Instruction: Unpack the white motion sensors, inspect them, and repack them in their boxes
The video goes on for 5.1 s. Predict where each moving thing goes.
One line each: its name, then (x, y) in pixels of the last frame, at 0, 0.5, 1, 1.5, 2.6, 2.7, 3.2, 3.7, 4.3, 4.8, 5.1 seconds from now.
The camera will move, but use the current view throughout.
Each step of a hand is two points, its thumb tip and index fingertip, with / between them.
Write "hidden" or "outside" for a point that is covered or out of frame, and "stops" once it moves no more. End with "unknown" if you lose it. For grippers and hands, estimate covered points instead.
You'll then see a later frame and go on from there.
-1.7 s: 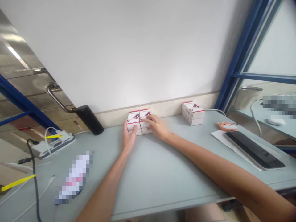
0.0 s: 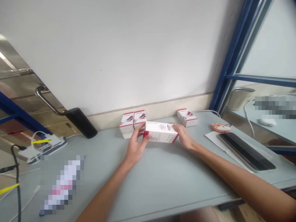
red and white sensor box: (161, 132) (164, 135) (165, 133) (165, 133) (164, 135) (164, 135) (163, 137) (161, 136) (161, 130) (161, 131) (166, 125)
white mounting bracket plate: hidden hidden hidden hidden (148, 134) (147, 135) hidden hidden (139, 146) (141, 148) (142, 146)
left hand: (149, 134)/(145, 123) (138, 128)/(144, 127) (141, 136)/(150, 130) (145, 137)/(151, 132) (146, 134)/(149, 132) (145, 134)/(149, 132) (148, 136)/(153, 137) (149, 130)/(152, 136) (147, 136)/(140, 140) (149, 135)/(147, 139) (150, 133)/(147, 138)
right hand: (172, 125)/(167, 134) (173, 123)/(173, 131) (173, 124)/(173, 131) (173, 123)/(174, 131) (172, 124)/(172, 131) (172, 124)/(172, 131) (171, 125)/(172, 133) (170, 125)/(170, 134) (172, 125)/(165, 126) (172, 125)/(165, 127) (178, 118)/(171, 123)

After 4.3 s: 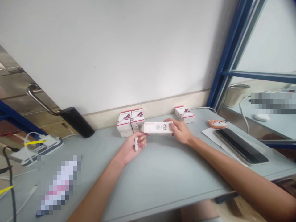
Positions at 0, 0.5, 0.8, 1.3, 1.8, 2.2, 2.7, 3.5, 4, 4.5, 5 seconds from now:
red and white sensor box: (158, 128) (158, 129) (163, 123) (180, 103) (167, 116) (155, 127) (154, 137) (157, 140) (156, 132) (148, 126) (164, 110)
white motion sensor: hidden hidden hidden hidden hidden hidden hidden hidden hidden (179, 105) (194, 102)
white mounting bracket plate: (136, 144) (138, 146) (137, 145) (153, 138) (155, 126) hidden hidden hidden hidden (154, 131) (154, 131)
small white swivel joint: hidden hidden (145, 131) (160, 135) (163, 125) hidden hidden hidden hidden (164, 126) (164, 126)
left hand: (145, 134)/(137, 138) (146, 133)/(145, 137) (147, 131)/(145, 137) (162, 136)/(160, 138) (163, 124)/(162, 122) (150, 128)/(149, 121) (161, 142)/(149, 127) (163, 146)/(159, 131) (155, 138)/(154, 124) (151, 133)/(145, 118) (161, 115)/(163, 106)
right hand: (169, 123)/(162, 124) (169, 123)/(162, 125) (175, 115)/(168, 120) (188, 103)/(182, 110) unknown

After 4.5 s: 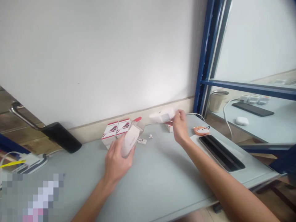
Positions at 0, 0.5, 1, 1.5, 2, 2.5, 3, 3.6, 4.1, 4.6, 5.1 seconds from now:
red and white sensor box: (131, 139) (150, 120) (145, 129) stops
white motion sensor: (161, 117) (177, 111) (160, 121) (146, 144) (147, 148) (148, 149) (143, 145) (144, 146) (152, 154) (155, 155) (151, 157)
clear plastic bag: (164, 116) (181, 110) (164, 119) (139, 140) (144, 108) (137, 124) (141, 128) stops
left hand: (134, 147)/(127, 133) (148, 125)/(149, 116) (152, 126)/(151, 121) (142, 143)/(148, 140) (144, 145)/(150, 144) (143, 147)/(149, 144) (138, 143)/(144, 137) (140, 142)/(146, 136) (147, 147)/(154, 145) (148, 150)/(153, 147) (145, 151)/(152, 146)
right hand: (175, 110)/(173, 113) (190, 113)/(190, 113) (175, 114)/(174, 115) (151, 126)/(152, 123) (162, 100)/(161, 100) (146, 123)/(146, 123) (146, 118)/(145, 115) (148, 129)/(146, 135) (177, 103)/(175, 110) (191, 100)/(191, 106) (191, 108)/(186, 108)

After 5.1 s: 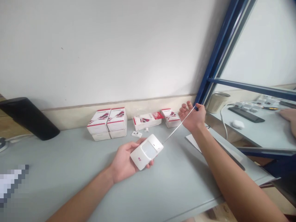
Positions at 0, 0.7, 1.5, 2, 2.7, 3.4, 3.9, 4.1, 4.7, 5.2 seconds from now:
white motion sensor: (147, 152) (138, 143) (134, 139) (133, 139) (130, 137) (131, 136) (131, 137) (131, 136) (143, 131) (145, 134)
clear plastic bag: (146, 117) (146, 117) (147, 119) (146, 119) (145, 120) (143, 122) (139, 119) (139, 123) (144, 122) (145, 129)
left hand: (142, 145)/(149, 140) (134, 139)/(141, 135) (129, 136)/(137, 132) (128, 136)/(134, 132) (126, 135)/(130, 129) (128, 134)/(134, 127) (130, 132)/(132, 123) (128, 131)/(132, 125) (139, 134)/(139, 128) (145, 145)/(141, 131)
right hand: (196, 104)/(191, 103) (152, 125)/(139, 127) (162, 120)/(156, 114) (154, 123)/(150, 118) (156, 119)/(152, 120) (153, 124)/(148, 121) (142, 128)/(140, 130) (139, 135)/(135, 137) (143, 138)/(142, 130) (151, 147)/(146, 137)

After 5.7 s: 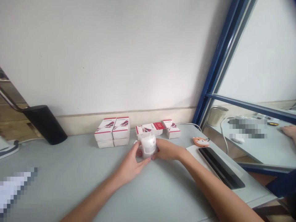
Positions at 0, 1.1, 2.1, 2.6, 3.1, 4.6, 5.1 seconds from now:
red and white sensor box: (149, 129) (149, 129) (149, 129) (149, 129) (149, 129) (149, 129) (154, 120)
white motion sensor: (148, 146) (132, 134) (129, 137) (132, 138) (136, 147) (178, 114) (181, 112)
clear plastic bag: (148, 143) (135, 135) (131, 137) (133, 138) (136, 145) (178, 113) (182, 111)
left hand: (150, 158)/(148, 144) (140, 141)/(132, 130) (133, 134)/(134, 133) (136, 137)/(137, 142) (132, 134)/(139, 144) (136, 145)/(138, 136) (149, 122)/(150, 119)
right hand: (153, 159)/(147, 150) (144, 136)/(147, 134) (147, 141)/(147, 144) (149, 139)/(148, 140) (135, 163)/(133, 136) (170, 118)/(179, 112) (173, 116)/(182, 111)

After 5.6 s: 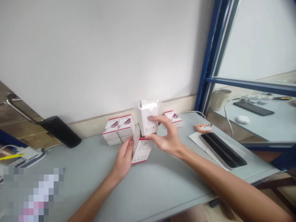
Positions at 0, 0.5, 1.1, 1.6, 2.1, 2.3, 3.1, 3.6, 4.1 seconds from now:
red and white sensor box: (141, 149) (138, 147) (131, 147) (131, 149) (134, 152) (133, 152) (132, 152) stops
white motion sensor: (148, 119) (146, 124) (135, 127) (138, 131) (133, 138) (133, 144) (132, 148) stops
clear plastic bag: (148, 117) (146, 122) (135, 125) (138, 130) (133, 137) (133, 144) (132, 148) stops
left hand: (133, 141)/(138, 137) (131, 151)/(133, 141) (127, 148)/(129, 140) (126, 150)/(128, 144) (125, 147)/(129, 142) (123, 147)/(128, 141) (133, 157)/(118, 153) (135, 156)/(123, 150) (133, 156)/(121, 147)
right hand: (145, 135)/(149, 121) (143, 137)/(146, 120) (143, 141)/(134, 133) (146, 141)/(134, 141) (143, 145)/(134, 139) (136, 153)/(131, 147) (146, 141)/(144, 138) (141, 147)/(133, 150) (141, 149)/(132, 147)

